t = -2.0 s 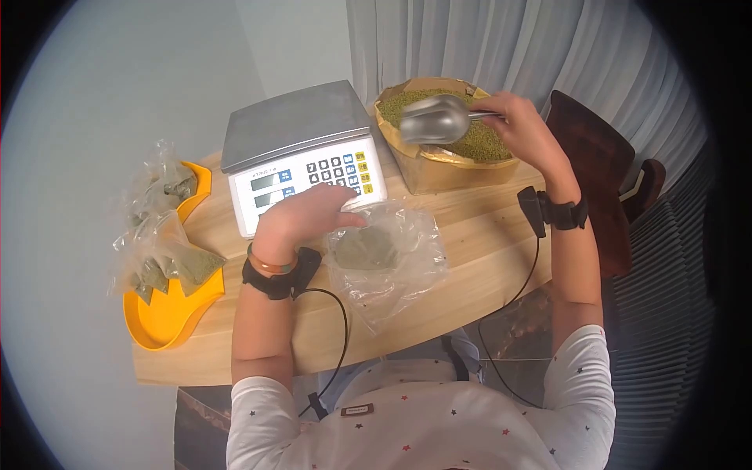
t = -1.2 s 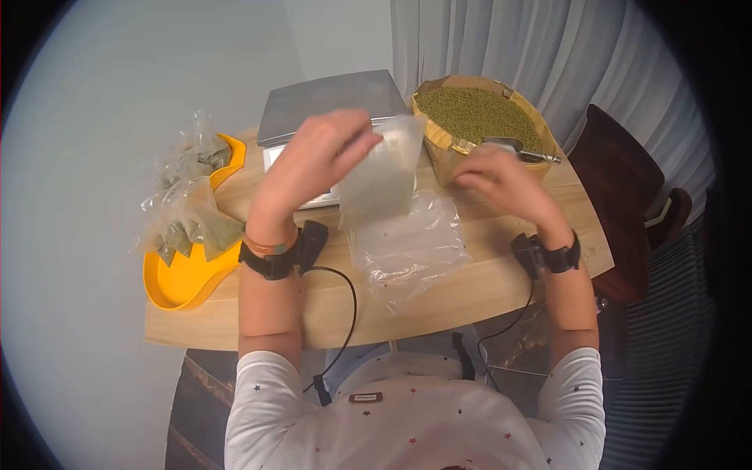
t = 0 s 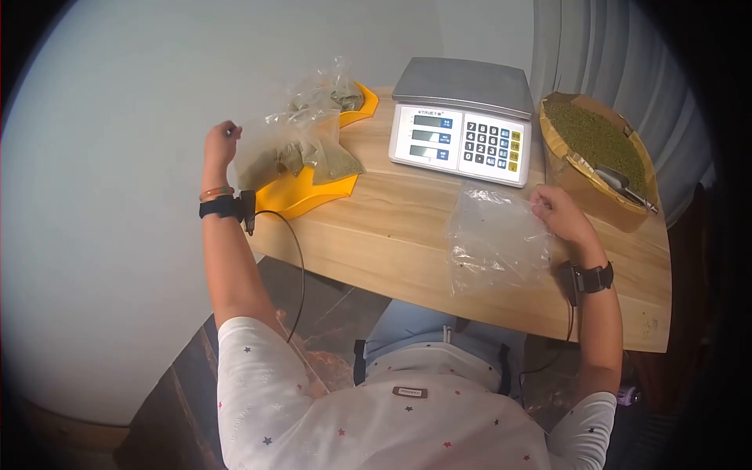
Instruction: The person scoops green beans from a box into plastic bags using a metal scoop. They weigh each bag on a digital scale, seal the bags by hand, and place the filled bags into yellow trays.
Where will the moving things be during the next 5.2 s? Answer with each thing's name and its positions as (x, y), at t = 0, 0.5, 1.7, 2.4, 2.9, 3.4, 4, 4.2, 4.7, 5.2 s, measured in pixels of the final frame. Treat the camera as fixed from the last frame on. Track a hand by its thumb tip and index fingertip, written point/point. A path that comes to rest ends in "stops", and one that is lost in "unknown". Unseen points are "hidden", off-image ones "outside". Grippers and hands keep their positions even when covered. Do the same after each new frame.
clear plastic bag of green beans: (261, 153) (258, 166) stops
clear plastic zip bag: (501, 223) (502, 228) (502, 233) (504, 232) (503, 229) (504, 232) (506, 227) (506, 250) (503, 217) (524, 223)
left hand: (240, 127)/(235, 133) (228, 150)/(232, 155) (479, 211)/(477, 204) (469, 208)/(474, 202) (460, 269)/(460, 262) (522, 202)/(519, 194) (591, 150)/(588, 144) (566, 234)/(565, 229) (549, 263)/(549, 255) (494, 194)/(470, 185)
right hand: (536, 210)/(536, 205) (532, 212)/(534, 208) (536, 222)/(534, 220) (538, 217)/(536, 217) (539, 214)/(540, 215) (539, 218)/(539, 218) (544, 216)/(544, 215) (545, 210)/(545, 208) (541, 214)/(541, 213) (560, 208)/(560, 210)

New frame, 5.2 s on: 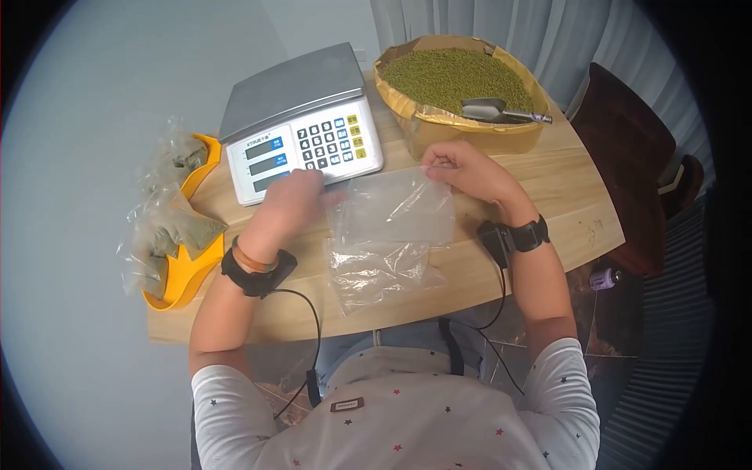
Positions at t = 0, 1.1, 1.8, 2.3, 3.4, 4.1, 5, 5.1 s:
metal scoop: (489, 110) (489, 110) (489, 110) (487, 106) (484, 84) (467, 78) (413, 137) (430, 107)
clear plastic zip bag: (394, 207) (351, 210) (382, 211) (379, 196) (379, 199) (365, 195) (362, 209) (364, 194)
left hand: (344, 198)/(318, 199) (344, 151)/(352, 151) (360, 172)/(356, 171) (337, 156)/(332, 154) (359, 155)/(355, 148) (358, 166)/(355, 155) (358, 165)/(353, 153) (352, 161)/(346, 151)
right hand: (426, 174)/(428, 176) (405, 162)/(389, 126) (465, 137)/(461, 131) (514, 109)/(513, 103) (506, 100)/(507, 96) (505, 94)/(503, 86) (465, 124)/(452, 108) (484, 100)/(471, 85)

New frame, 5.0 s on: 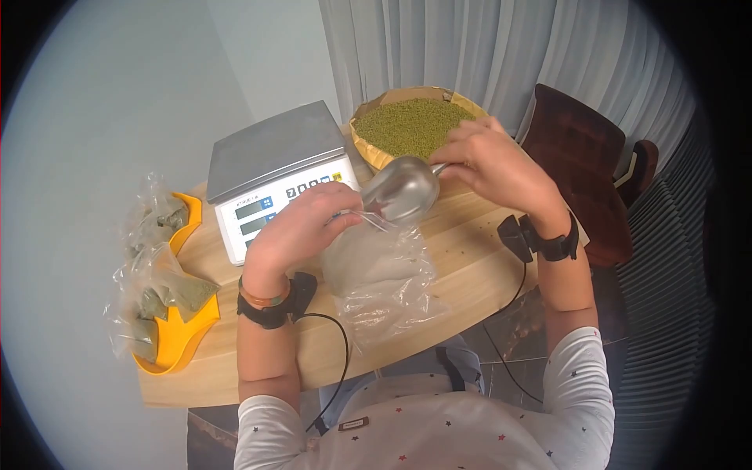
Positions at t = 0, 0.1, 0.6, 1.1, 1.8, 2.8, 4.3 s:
metal scoop: (403, 190) (414, 162) (434, 145) (425, 135) (426, 123) (401, 163) (429, 124)
clear plastic zip bag: (368, 257) (368, 244) (372, 231) (373, 229) (371, 228) (363, 241) (365, 231)
left hand: (360, 219)/(354, 209) (355, 215)/(348, 207) (354, 202)/(348, 197) (353, 201)/(348, 194) (353, 196)/(349, 190) (347, 202)/(347, 196) (346, 205)/(345, 199)
right hand: (448, 175)/(435, 162) (460, 151)/(449, 140) (464, 144)/(452, 137) (455, 148)/(445, 139) (461, 135)/(457, 127) (448, 146)/(438, 134) (462, 137)/(458, 129)

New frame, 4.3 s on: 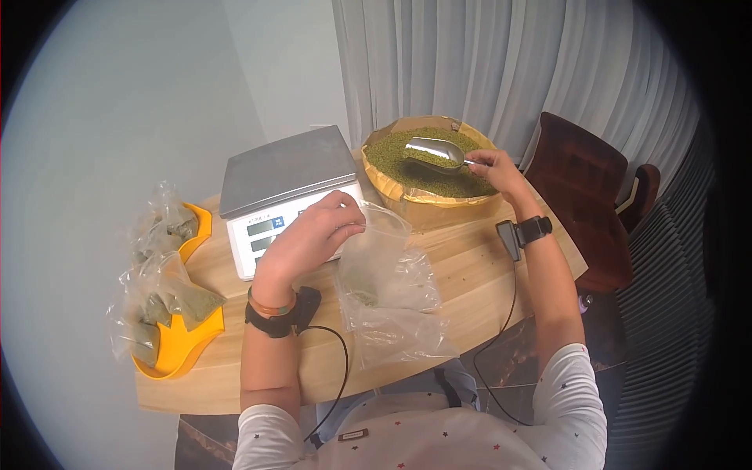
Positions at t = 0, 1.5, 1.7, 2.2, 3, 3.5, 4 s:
metal scoop: (437, 154) (437, 162) (416, 171) (429, 152) (402, 199) (395, 215) (450, 160)
clear plastic zip bag: (374, 256) hidden (372, 259) (374, 259) (371, 266) (370, 271) (372, 259)
right hand: (469, 168)/(465, 160) (474, 169)/(460, 157) (453, 178)/(437, 171) (457, 169)/(453, 162) (455, 188)/(445, 177) (456, 193)/(443, 180) (484, 160)/(474, 153)

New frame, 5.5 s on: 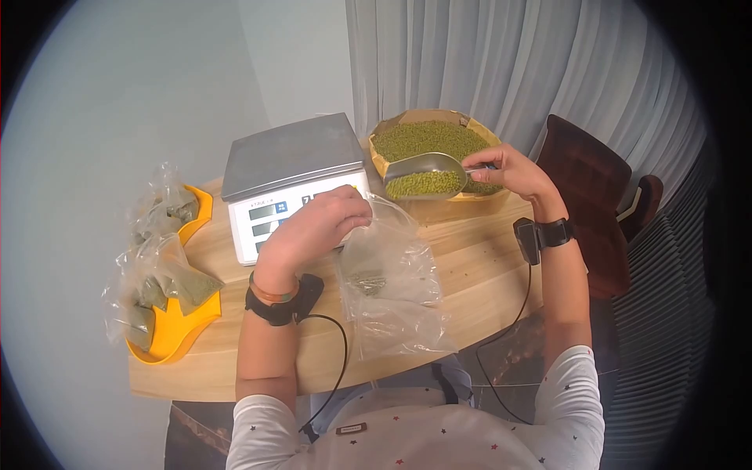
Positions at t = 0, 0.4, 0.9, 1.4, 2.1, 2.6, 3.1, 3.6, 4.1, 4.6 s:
metal scoop: (428, 176) (409, 201) (456, 157) (453, 177) (462, 178) stops
clear plastic zip bag: (380, 249) (379, 260) (372, 250) (350, 221) (294, 217) (150, 285) (139, 315) stops
clear plastic zip bag: (398, 325) (398, 325) (398, 325) (398, 325) (378, 292) (378, 288) (370, 291) (359, 271) (361, 245) (368, 232)
left hand: (365, 223)/(363, 217) (365, 225)/(365, 220) (359, 220)/(355, 218) (341, 191)/(337, 189) (269, 175)/(269, 173) (101, 250)/(100, 252) (109, 297)/(103, 294) (313, 256)/(299, 247) (330, 213)/(321, 214) (328, 201)/(323, 195)
right hand: (471, 176)/(462, 167) (454, 189)/(441, 178) (492, 160)/(484, 151) (467, 189)/(463, 185) (386, 286)/(384, 280) (386, 277)/(374, 270) (369, 271)/(363, 262) (370, 241)/(367, 228) (413, 238)/(403, 217) (406, 249)/(404, 244)

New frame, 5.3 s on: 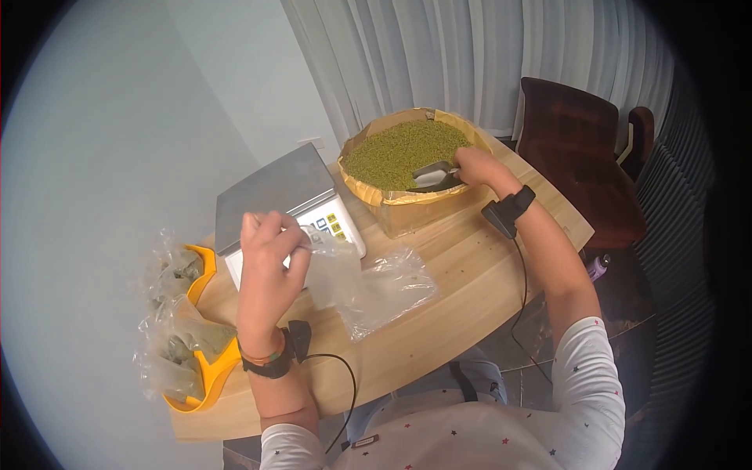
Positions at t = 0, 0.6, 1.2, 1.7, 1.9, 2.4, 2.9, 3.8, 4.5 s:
metal scoop: (434, 176) (429, 161) (425, 138) (408, 169) (393, 214) (382, 242) (426, 143) (410, 155) (402, 154)
clear plastic zip bag: (331, 268) (339, 286) (335, 291) (338, 291) (333, 294) (336, 301) (337, 292) (340, 294) (331, 293)
left hand: (301, 249)/(304, 244) (334, 254)/(337, 252) (348, 269)/(353, 260) (355, 276)/(358, 267) (352, 277)/(357, 269) (355, 278)/(358, 273) (346, 273)/(342, 266) (345, 272)/(343, 266) (336, 267)/(332, 262)
right hand: (461, 175)/(460, 168) (449, 164)/(446, 160) (451, 157)/(450, 147) (448, 175)/(440, 166) (434, 203)/(423, 195) (425, 219)/(410, 209) (466, 144)/(454, 136) (438, 165)/(431, 156) (439, 157)/(438, 152)

